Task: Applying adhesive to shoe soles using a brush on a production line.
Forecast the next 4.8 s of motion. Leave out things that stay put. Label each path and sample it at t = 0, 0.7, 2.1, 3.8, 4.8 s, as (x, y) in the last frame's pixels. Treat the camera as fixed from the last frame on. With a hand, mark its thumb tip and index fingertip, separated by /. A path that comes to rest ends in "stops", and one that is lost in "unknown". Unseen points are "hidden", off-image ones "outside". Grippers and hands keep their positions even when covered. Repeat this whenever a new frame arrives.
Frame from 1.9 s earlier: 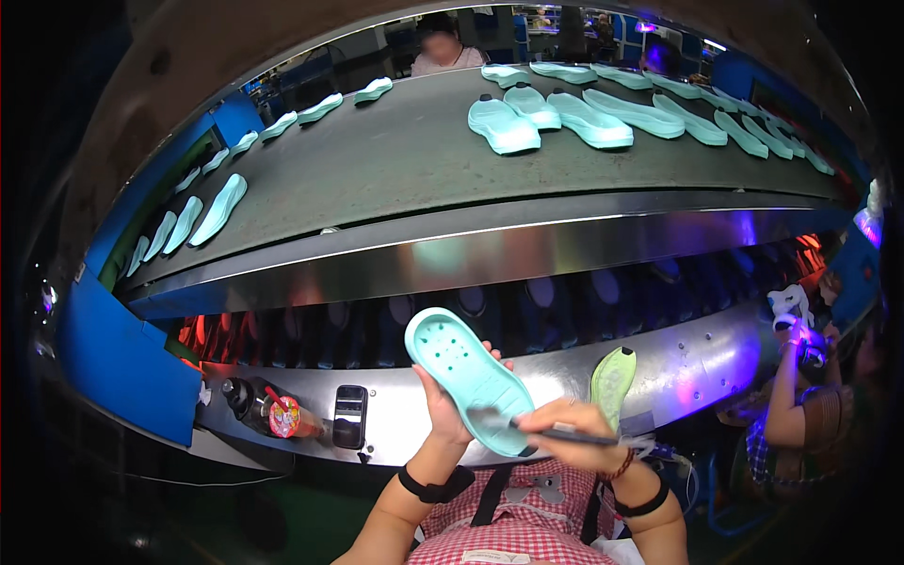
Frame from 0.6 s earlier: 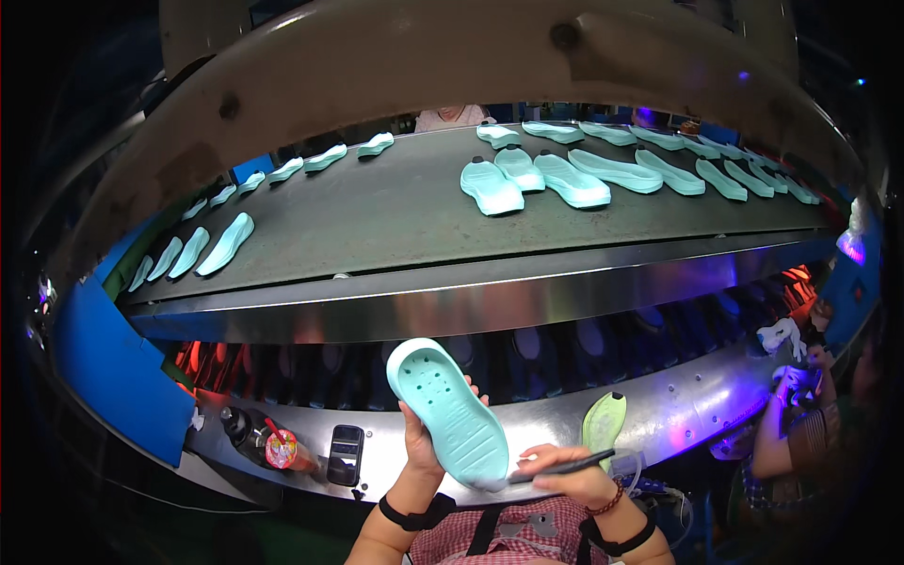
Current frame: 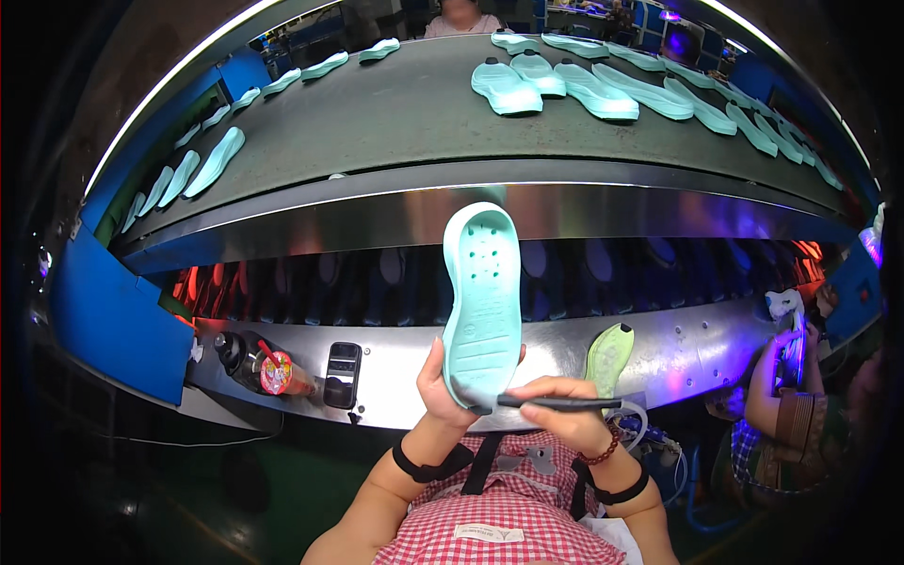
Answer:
black-handled glue brush: (544, 404) (552, 427) (641, 375) (623, 387) (620, 373)
turquoise shoe sole: (482, 308) (546, 355) (386, 223) (251, 142) (251, 142)
left hand: (433, 338)/(486, 312) (493, 338)/(531, 343) (323, 250)/(382, 225) (325, 164)/(339, 156) (522, 102)/(493, 64)
right hand: (531, 407)/(523, 390) (548, 437)/(529, 428) (648, 383)/(641, 369) (627, 388)/(622, 378) (620, 379)/(607, 373)

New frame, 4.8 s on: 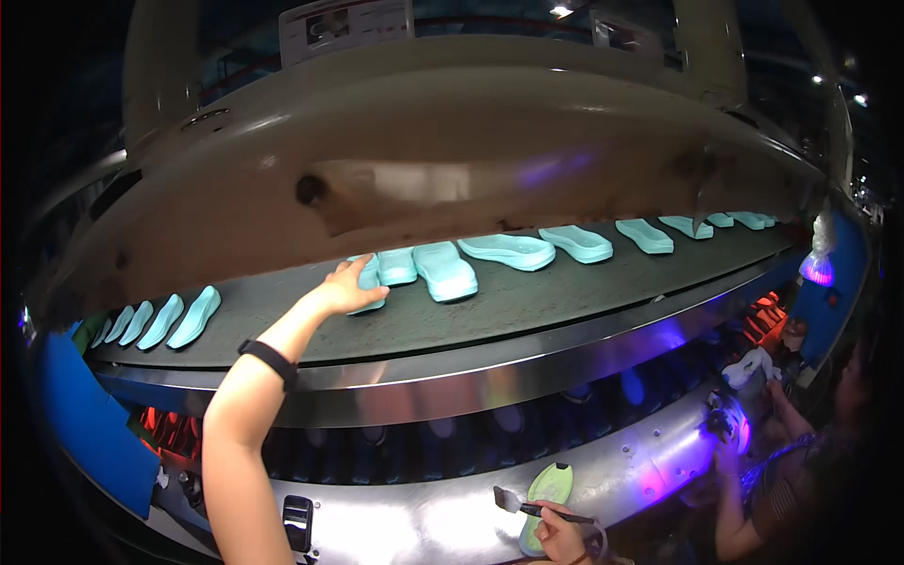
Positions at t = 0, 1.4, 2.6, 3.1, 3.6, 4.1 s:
black-handled glue brush: (542, 511) (565, 500) (465, 518) (470, 538) (472, 539) (468, 562)
turquoise shoe sole: (366, 281) (355, 422) (435, 529) (380, 505) (370, 497) (451, 500)
left hand: (386, 294)/(366, 256) (326, 477)/(344, 444) (387, 502)/(437, 496) (325, 495)/(391, 477) (309, 488)/(375, 468) (404, 504)/(440, 496)
right hand: (542, 516)/(528, 513) (561, 504)/(562, 491) (454, 527)/(448, 515) (456, 545)/(449, 534) (465, 551)/(457, 539) outside/(444, 559)

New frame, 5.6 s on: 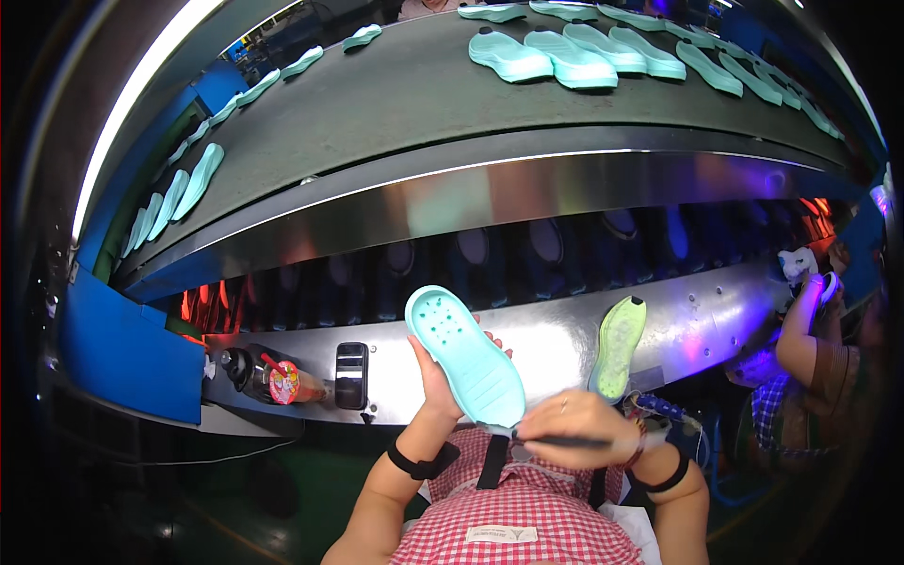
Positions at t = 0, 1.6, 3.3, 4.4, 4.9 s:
black-handled glue brush: (551, 439) (565, 384) (555, 380) (590, 354) (588, 364)
turquoise shoe sole: (465, 356) (498, 295) (530, 350) (219, 161) (219, 161)
turquoise shoe sole: (510, 55) (510, 55) (510, 55) (510, 55) (451, 53)
left hand: (407, 337)/(477, 319) (442, 331)/(476, 289) (493, 349)/(523, 334) (302, 134)/(311, 123) (494, 97)/(470, 77)
right hand: (536, 447)/(530, 435) (548, 403)/(534, 383) (550, 386)/(540, 372) (592, 356)/(585, 345) (588, 365)/(583, 353)

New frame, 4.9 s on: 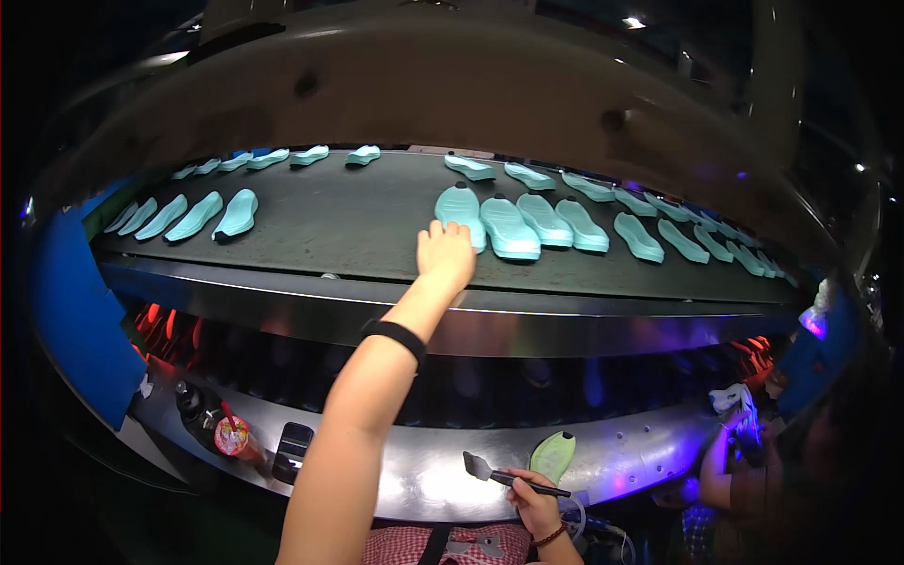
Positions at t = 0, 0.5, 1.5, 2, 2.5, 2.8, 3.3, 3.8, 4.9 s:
black-handled glue brush: (516, 482) (569, 460) (496, 508) (505, 477) (519, 488) (508, 485) (516, 491) (534, 501) (556, 506)
turquoise shoe sole: (460, 218) (426, 321) (441, 458) (458, 461) (431, 437) (440, 435) (452, 439) (481, 428) (515, 478)
left hand: (478, 254)/(465, 233) (395, 381)/(404, 350) (393, 436)/(443, 435) (399, 432)/(462, 431) (348, 426)/(422, 411) (354, 417)/(418, 402) (369, 415)/(430, 401) (421, 447)/(466, 437) (451, 457)/(464, 465)
right hand: (516, 483)/(512, 473) (560, 466)/(564, 451) (480, 509)/(473, 499) (489, 491)/(485, 477) (499, 510)/(493, 496) (490, 507)/(484, 491) (489, 510)/(483, 495) (505, 514)/(498, 501) (548, 513)/(539, 503)

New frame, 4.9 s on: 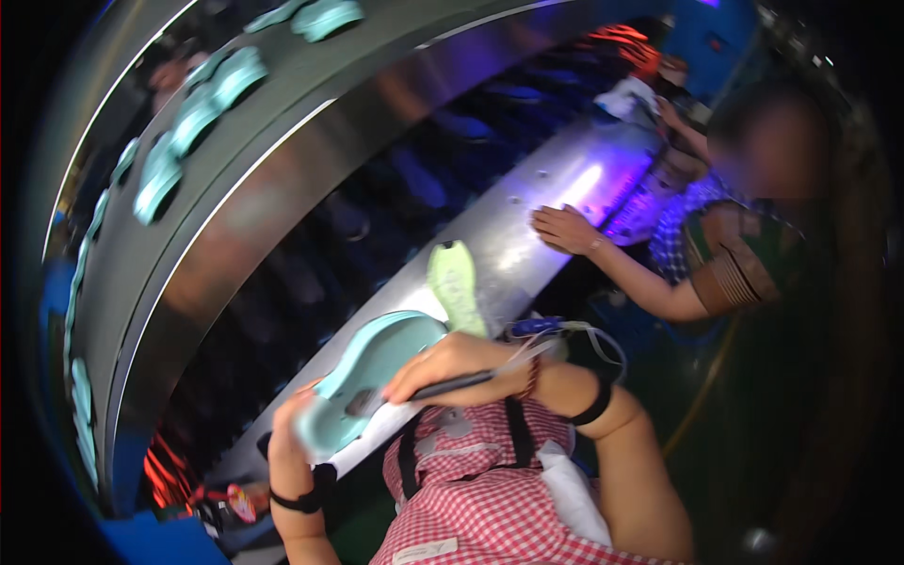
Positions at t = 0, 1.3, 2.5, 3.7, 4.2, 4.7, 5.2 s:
black-handled glue brush: (427, 390) (452, 379) (456, 336) (393, 335) (376, 365) (371, 338) (390, 411)
turquoise shoe sole: (367, 379) (341, 312) (414, 294) (361, 312) (305, 358) (367, 369) (323, 375)
left hand: (307, 397)/(341, 380) (291, 330)/(318, 324) (353, 323)/(383, 306) (323, 362)/(343, 336) (302, 348)/(319, 320) (303, 356)/(351, 327) (269, 381)/(310, 341)
right hand: (423, 406)/(402, 401) (447, 400)/(433, 379) (411, 366)/(403, 350) (380, 364)/(365, 343) (363, 384)/(344, 367) (364, 350)/(357, 337) (382, 413)/(367, 407)

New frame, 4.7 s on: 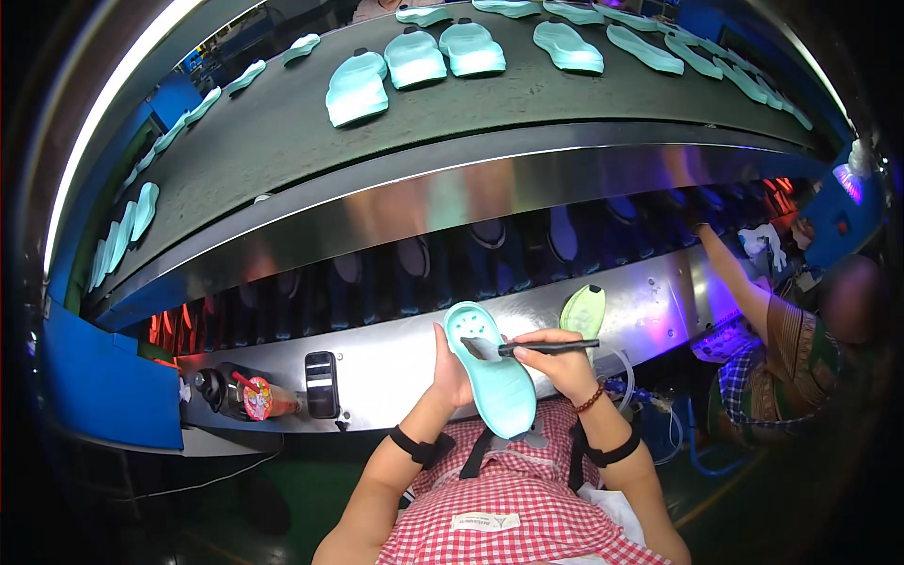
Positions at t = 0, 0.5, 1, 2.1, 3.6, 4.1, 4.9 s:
black-handled glue brush: (531, 347) (524, 419) (524, 366) (529, 393) (561, 355) (616, 328) (596, 342)
turquoise shoe sole: (490, 370) (451, 354) (453, 353) (435, 298) (515, 326) (407, 292) (171, 181)
left hand: (431, 325)/(498, 326) (389, 330)/(456, 318) (378, 334)/(454, 315) (398, 333)/(446, 293) (471, 321)/(506, 321) (335, 330)/(384, 298) (272, 341)/(273, 326)
right hand: (520, 354)/(516, 339) (514, 417)/(504, 406) (504, 397)/(494, 381) (516, 399)/(505, 383) (565, 365)/(550, 348) (626, 333)/(619, 315) (599, 344)/(591, 336)

